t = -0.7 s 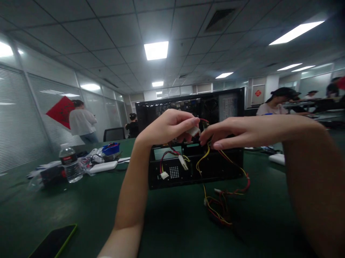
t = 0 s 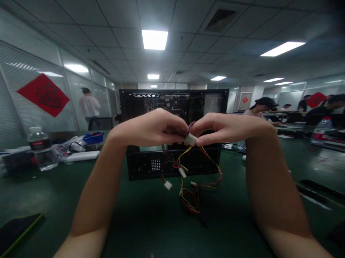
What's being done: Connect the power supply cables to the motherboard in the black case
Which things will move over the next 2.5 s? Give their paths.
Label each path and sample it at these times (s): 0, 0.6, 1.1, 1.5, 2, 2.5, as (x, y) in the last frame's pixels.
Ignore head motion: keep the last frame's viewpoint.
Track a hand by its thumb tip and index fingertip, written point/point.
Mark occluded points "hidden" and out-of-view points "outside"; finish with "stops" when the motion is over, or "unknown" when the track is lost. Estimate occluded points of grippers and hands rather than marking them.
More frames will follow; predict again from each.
red and yellow power cables with white plugs: (188, 158) (188, 156) (186, 150) (189, 145) (188, 143) (190, 146)
left hand: (183, 143)/(190, 142) (185, 141)/(191, 138) (183, 127)/(185, 126) (186, 121)/(187, 120) (187, 116)/(187, 119) (188, 123)/(188, 125)
right hand: (195, 148)/(190, 148) (197, 146)/(194, 148) (191, 130)/(193, 130) (194, 123)/(197, 126) (192, 122)/(191, 123) (196, 121)/(195, 121)

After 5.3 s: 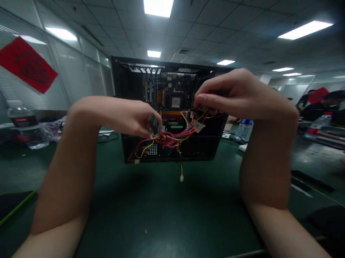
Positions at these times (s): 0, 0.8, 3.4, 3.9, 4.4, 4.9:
red and yellow power cables with white plugs: (172, 136) (180, 141) hidden (165, 153) (170, 167) (170, 167)
motherboard power cable with wide black connector: hidden (201, 101) (178, 117) (175, 106) (203, 99) (215, 116)
left hand: (153, 139)/(160, 134) (181, 137)/(182, 142) unknown
right hand: (194, 104)/(195, 111) (200, 88)/(198, 85) (186, 113)/(183, 112) (194, 94)/(193, 92) (178, 108)/(180, 107) (179, 123)/(176, 121)

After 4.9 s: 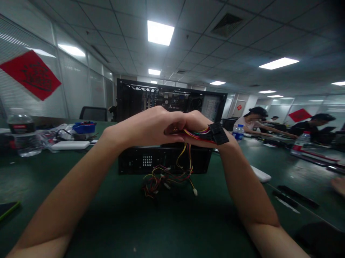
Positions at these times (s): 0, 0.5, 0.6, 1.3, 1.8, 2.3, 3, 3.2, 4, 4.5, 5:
motherboard power cable with wide black connector: (202, 133) (191, 131) (188, 130) (186, 119) (181, 124) (178, 121) (175, 118) (173, 121) (172, 123) (183, 119) (179, 123)
left hand: (182, 140)/(189, 132) (179, 131)/(174, 134) (176, 129)/(168, 132) (169, 118)/(172, 116) (169, 119)/(169, 121) (172, 116)/(172, 119) (173, 116)/(173, 119) (171, 118)/(170, 123) (171, 126)/(157, 133) (178, 138)/(179, 135) (174, 134)/(172, 135)
right hand: (172, 137)/(171, 135) (171, 144)/(170, 138) (171, 142)/(168, 137) (186, 117)/(179, 115) (182, 122)/(170, 117) (183, 102)/(181, 106) (173, 112)/(173, 110) (171, 115)/(172, 110) (168, 120)/(168, 106) (181, 115)/(181, 101) (177, 119)/(174, 109)

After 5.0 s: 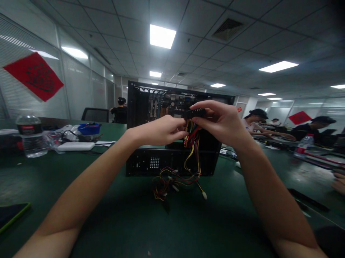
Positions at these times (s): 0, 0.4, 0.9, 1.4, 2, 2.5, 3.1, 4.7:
motherboard power cable with wide black connector: (193, 125) (193, 123) (191, 124) (191, 124) (180, 132) (181, 127) (179, 130) (177, 143)
left hand: (187, 136)/(184, 137) (189, 133)/(186, 133) (185, 127)/(183, 133) (184, 128)/(178, 134) (174, 135)/(169, 142) (177, 122)/(178, 125) (175, 125)/(179, 117) unknown
right hand: (191, 121)/(188, 111) (193, 119)/(189, 110) (193, 122)/(189, 111) (191, 120)/(190, 109) (180, 125)/(172, 117) (191, 122)/(182, 114) (190, 122)/(185, 119) (187, 140)/(184, 141)

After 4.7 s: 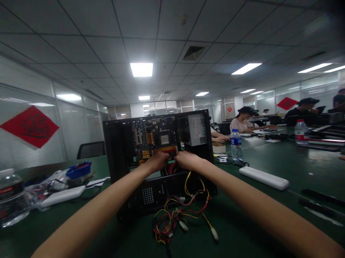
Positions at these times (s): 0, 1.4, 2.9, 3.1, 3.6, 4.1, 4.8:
right hand: (180, 161)/(178, 162) (177, 160)/(176, 161) (169, 163)/(165, 160) (169, 163)/(165, 160) (169, 163)/(166, 160) (171, 163)/(169, 158) (175, 160)/(173, 160)

